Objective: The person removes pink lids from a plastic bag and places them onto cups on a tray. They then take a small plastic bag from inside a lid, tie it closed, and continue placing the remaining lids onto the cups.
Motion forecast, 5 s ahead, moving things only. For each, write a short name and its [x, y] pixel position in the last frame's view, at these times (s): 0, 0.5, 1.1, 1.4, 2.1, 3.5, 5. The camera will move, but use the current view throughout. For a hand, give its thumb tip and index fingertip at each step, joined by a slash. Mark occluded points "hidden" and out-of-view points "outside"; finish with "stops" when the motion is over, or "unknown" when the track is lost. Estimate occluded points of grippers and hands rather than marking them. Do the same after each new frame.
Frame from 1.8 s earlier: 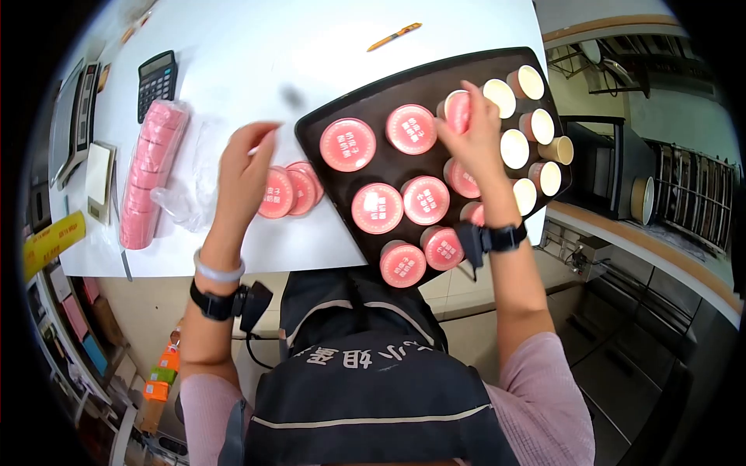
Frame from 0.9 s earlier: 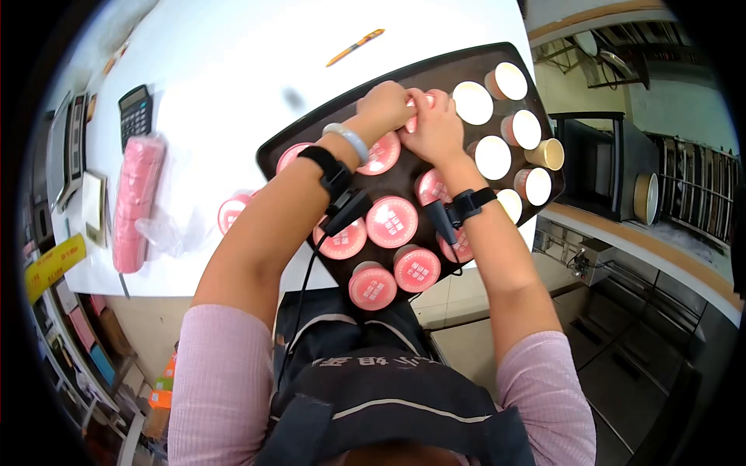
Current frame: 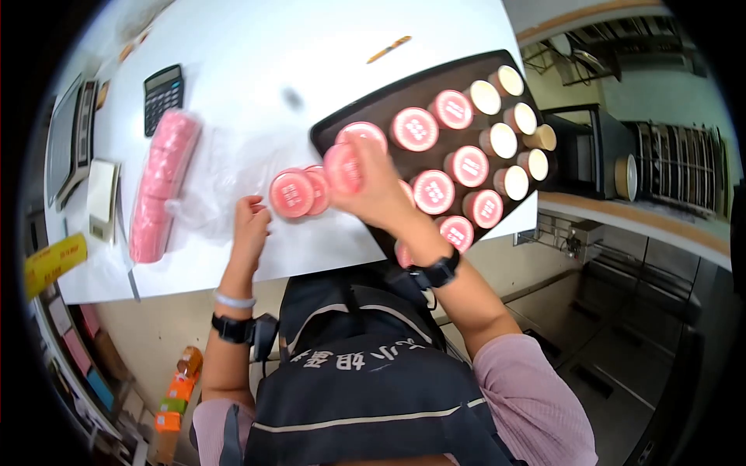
pink round lid: [343, 169] [522, 185] [511, 178] [514, 178] [514, 188] stops
pink round lid: [291, 192] [291, 192] [291, 192] [291, 192] [285, 207] [495, 139] [502, 143]
pink round lid: hidden hidden hidden hidden hidden [297, 208] [477, 97]
left hand: [267, 208]/[262, 196] [505, 193]/[501, 180] [506, 176]/[499, 173] [510, 177]/[501, 175] [284, 218]/[276, 208] [318, 206]/[274, 201] [476, 90]/[465, 93]
right hand: [337, 190]/[355, 133] [514, 190]/[535, 166] [498, 185]/[509, 162] [505, 183]/[511, 160] [296, 213]/[263, 187] [483, 143]/[487, 126] [473, 107]/[475, 77]

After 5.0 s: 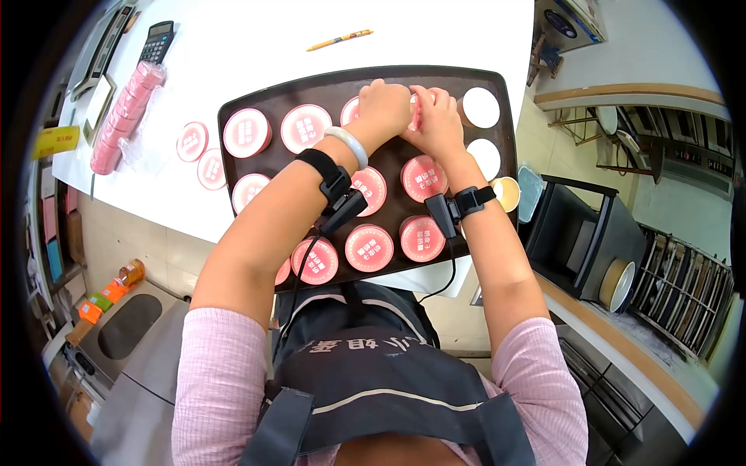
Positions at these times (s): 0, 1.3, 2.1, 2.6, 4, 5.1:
pink round lid: [411, 112] [429, 120] stops
pink round lid: [212, 169] [212, 169] [195, 182] [469, 214] [473, 227] [482, 228]
pink round lid: [192, 141] [192, 141] [199, 142] [181, 180] [492, 163] [481, 168]
left hand: [411, 102]/[399, 103] [215, 192]/[224, 184] [196, 154]/[195, 122] [181, 187]/[191, 147] [486, 178]/[516, 159] [482, 186]/[505, 158]
right hand: [404, 123]/[415, 86] [271, 105]/[269, 99] [196, 201]/[189, 158] [462, 211]/[473, 178] [461, 233]/[481, 209] [483, 222]/[507, 206]

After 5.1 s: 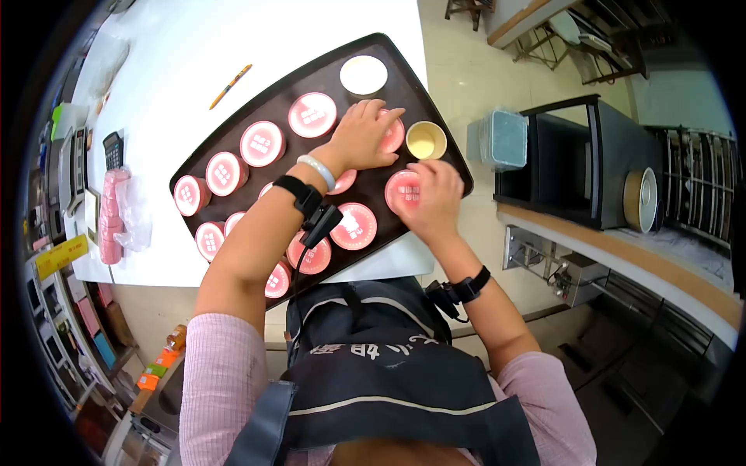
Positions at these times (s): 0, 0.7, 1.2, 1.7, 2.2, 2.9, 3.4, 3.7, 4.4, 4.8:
pink round lid: [406, 192] [389, 198] stops
pink round lid: [387, 132] [364, 135] stops
bagged stack of pink lids: [113, 216] [113, 216] [113, 217] [116, 234] [131, 250] [113, 229] [102, 255] [103, 285] [111, 280] [116, 287]
empty clear plastic bag: [135, 216] [135, 216] [129, 241] [102, 325] stops
left hand: [390, 149]/[400, 110] [143, 242]/[131, 233] [112, 250]/[96, 241] [114, 265]/[124, 259] [115, 281]/[131, 268] [99, 265]/[110, 256] [86, 288]/[82, 286] [75, 296]/[71, 292] [87, 296]/[79, 295] [92, 305]/[84, 303]
right hand: [397, 186]/[411, 158] [243, 151]/[244, 118] [128, 208]/[127, 185] [134, 287]/[123, 258] [135, 314]/[123, 291] [109, 278]/[107, 277] [88, 285]/[86, 282] [75, 293]/[73, 290] [85, 291]/[85, 284] [90, 296]/[93, 291]

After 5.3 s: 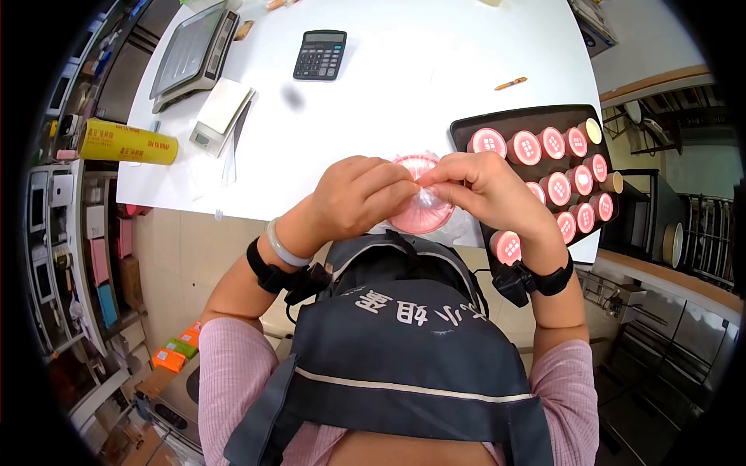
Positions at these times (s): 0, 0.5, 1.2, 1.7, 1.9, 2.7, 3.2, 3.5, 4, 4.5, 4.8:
bagged stack of pink lids: [420, 198] [418, 192] [424, 190] [419, 189] [416, 191] [425, 175] [415, 174] stops
left hand: [406, 193]/[412, 181] [409, 188]/[413, 175] [411, 179]/[419, 166] [408, 177]/[411, 167] [406, 179]/[407, 173] [402, 174]/[408, 163] [406, 163]/[400, 156] [404, 156]/[396, 153] [406, 151]/[402, 151] stops
right hand: [435, 188]/[424, 179] [435, 180]/[442, 175] [439, 178]/[432, 163] [435, 178]/[427, 163] [435, 179]/[426, 167] [445, 161]/[447, 151] [426, 160]/[425, 151] [423, 157]/[428, 153] [429, 156]/[431, 146] [434, 154]/[436, 152] [429, 159]/[433, 152]

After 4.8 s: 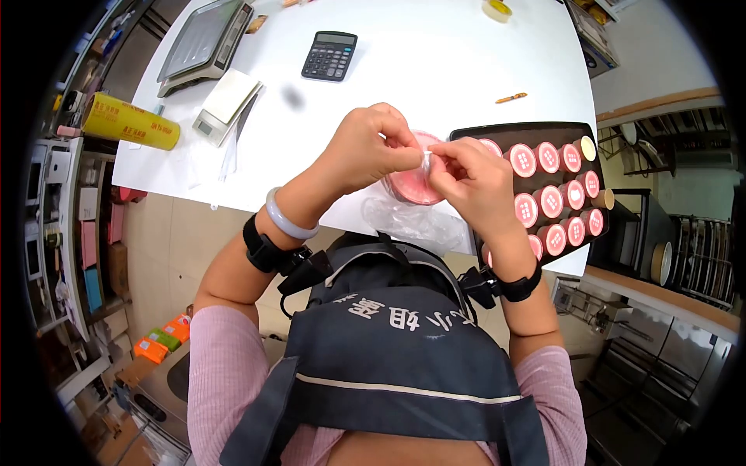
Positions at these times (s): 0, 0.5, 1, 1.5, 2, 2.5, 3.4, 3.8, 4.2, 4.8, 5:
right hand: [434, 158]/[438, 151] [441, 155]/[442, 144] [435, 165]/[436, 157] [442, 165]/[446, 166] [446, 162]/[445, 159] [439, 160]/[438, 153] [435, 162]/[444, 160] [433, 160]/[443, 159] [434, 164]/[431, 152] [435, 160]/[444, 157] [435, 163]/[442, 158]

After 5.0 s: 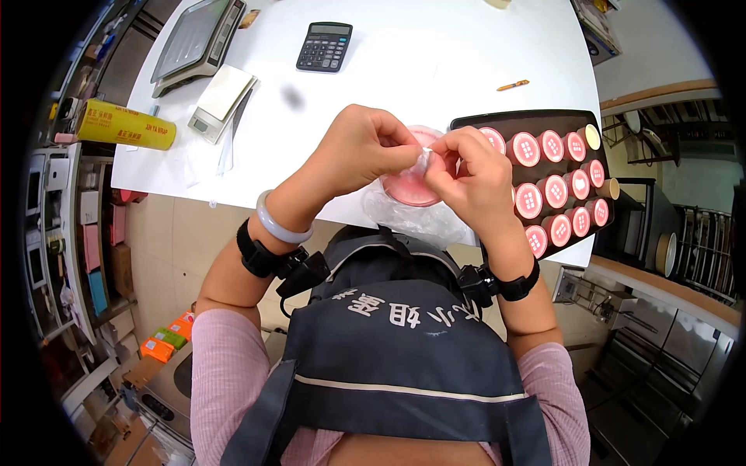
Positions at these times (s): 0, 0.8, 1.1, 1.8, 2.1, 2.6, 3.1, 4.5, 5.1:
bagged stack of pink lids: [414, 169] [417, 157] [423, 154] [421, 139] [422, 145] [429, 146] [429, 135] [339, 110] [339, 110]
pink round lid: hidden hidden hidden hidden hidden hidden hidden [532, 141] [608, 134]
left hand: [412, 150]/[410, 147] [412, 134]/[408, 135] [413, 138]/[429, 120] [413, 120]/[415, 111] [423, 124]/[437, 110] [425, 164]/[424, 74] [427, 161]/[425, 95] [530, 136]/[528, 137] [529, 132]/[528, 136]
right hand: [434, 155]/[440, 150] [458, 135]/[469, 108] [446, 139]/[451, 100] [464, 122]/[463, 112] [466, 117]/[465, 108] [428, 129]/[467, 77] [438, 123]/[440, 100] [526, 150]/[550, 121] [600, 132]/[611, 123]

